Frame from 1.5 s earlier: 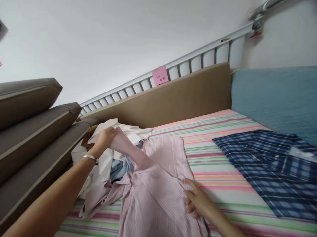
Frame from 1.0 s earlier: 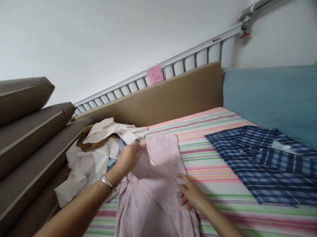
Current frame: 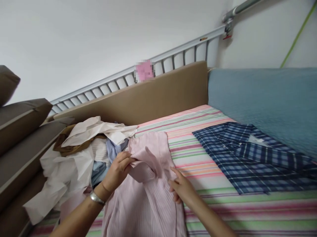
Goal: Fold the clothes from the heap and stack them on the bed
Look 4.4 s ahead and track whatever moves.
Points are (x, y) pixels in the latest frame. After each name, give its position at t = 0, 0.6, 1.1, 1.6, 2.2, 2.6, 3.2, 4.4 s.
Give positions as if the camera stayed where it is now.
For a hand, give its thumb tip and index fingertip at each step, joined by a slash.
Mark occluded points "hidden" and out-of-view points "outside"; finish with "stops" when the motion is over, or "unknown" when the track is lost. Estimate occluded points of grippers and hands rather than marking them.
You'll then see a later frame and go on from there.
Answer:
pink striped shirt: (145, 190) (147, 186) (146, 183) (147, 180) (148, 184) (150, 183) (147, 184) (148, 173)
left hand: (131, 161)/(137, 162) (142, 152)/(144, 154) (141, 131)/(141, 133) (124, 101)/(126, 102) (112, 98)/(114, 98) (106, 92)/(110, 91) (104, 96)/(105, 94) (144, 108)/(144, 109)
right hand: (170, 180)/(170, 168) (170, 180)/(168, 180) (172, 180)/(170, 181) (172, 181)/(170, 182) (169, 175)/(165, 173) (172, 170)/(170, 160) (167, 178)/(166, 182) (173, 174)/(172, 177)

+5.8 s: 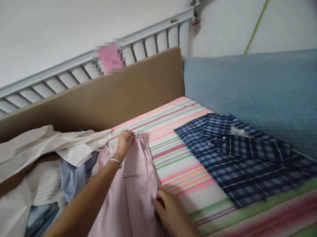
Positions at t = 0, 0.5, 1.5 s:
pink striped shirt: (128, 196) (130, 222) outside
left hand: (133, 134)/(135, 135) (128, 177)/(129, 164) outside
right hand: (155, 199)/(155, 206) (161, 193)/(160, 199) outside

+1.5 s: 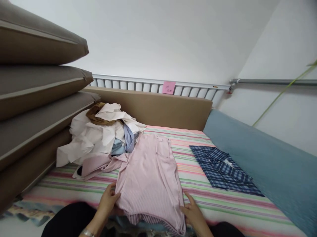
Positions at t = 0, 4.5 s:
left hand: (121, 191)/(117, 184) (132, 198)/(134, 193)
right hand: (179, 203)/(183, 191) (173, 123)/(171, 123)

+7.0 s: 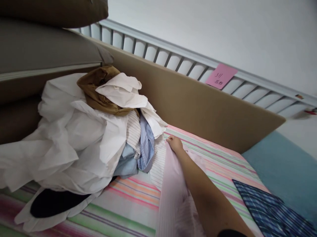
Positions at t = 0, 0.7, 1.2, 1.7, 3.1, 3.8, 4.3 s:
pink striped shirt: (176, 204) outside outside outside outside outside (183, 224)
right hand: (168, 139)/(168, 141) outside/(263, 230) outside outside outside (217, 163)/(213, 163) (174, 140)/(174, 141)

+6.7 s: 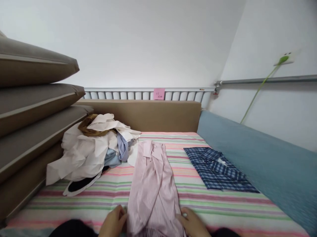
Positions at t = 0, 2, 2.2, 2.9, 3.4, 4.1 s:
pink striped shirt: (154, 184) (155, 174) (154, 172) (155, 194) (153, 196) (155, 192)
left hand: (125, 213)/(125, 215) (148, 142)/(146, 141) (148, 142)/(147, 139) (142, 184)/(145, 185) (142, 182)/(143, 187) (142, 166)/(139, 167)
right hand: (179, 211)/(178, 210) (157, 143)/(158, 142) (157, 141)/(158, 140) (169, 188)/(165, 189) (168, 187)/(165, 187) (165, 166)/(166, 166)

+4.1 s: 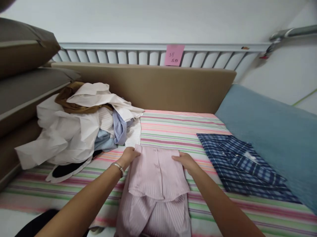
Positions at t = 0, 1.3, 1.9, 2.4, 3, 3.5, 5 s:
pink striped shirt: (156, 188) (159, 164) (159, 164) (159, 165) (157, 166) (159, 172) (159, 171)
left hand: (141, 153)/(137, 155) (149, 144)/(152, 145) (156, 153)/(156, 147) (152, 147)/(152, 149) (142, 183)/(144, 182) (146, 176)/(148, 166) (131, 194)/(142, 180)
right hand: (172, 157)/(172, 156) (174, 147)/(171, 148) (172, 152)/(165, 148) (175, 149)/(168, 149) (177, 195)/(163, 182) (164, 192)/(164, 177) (178, 209)/(170, 190)

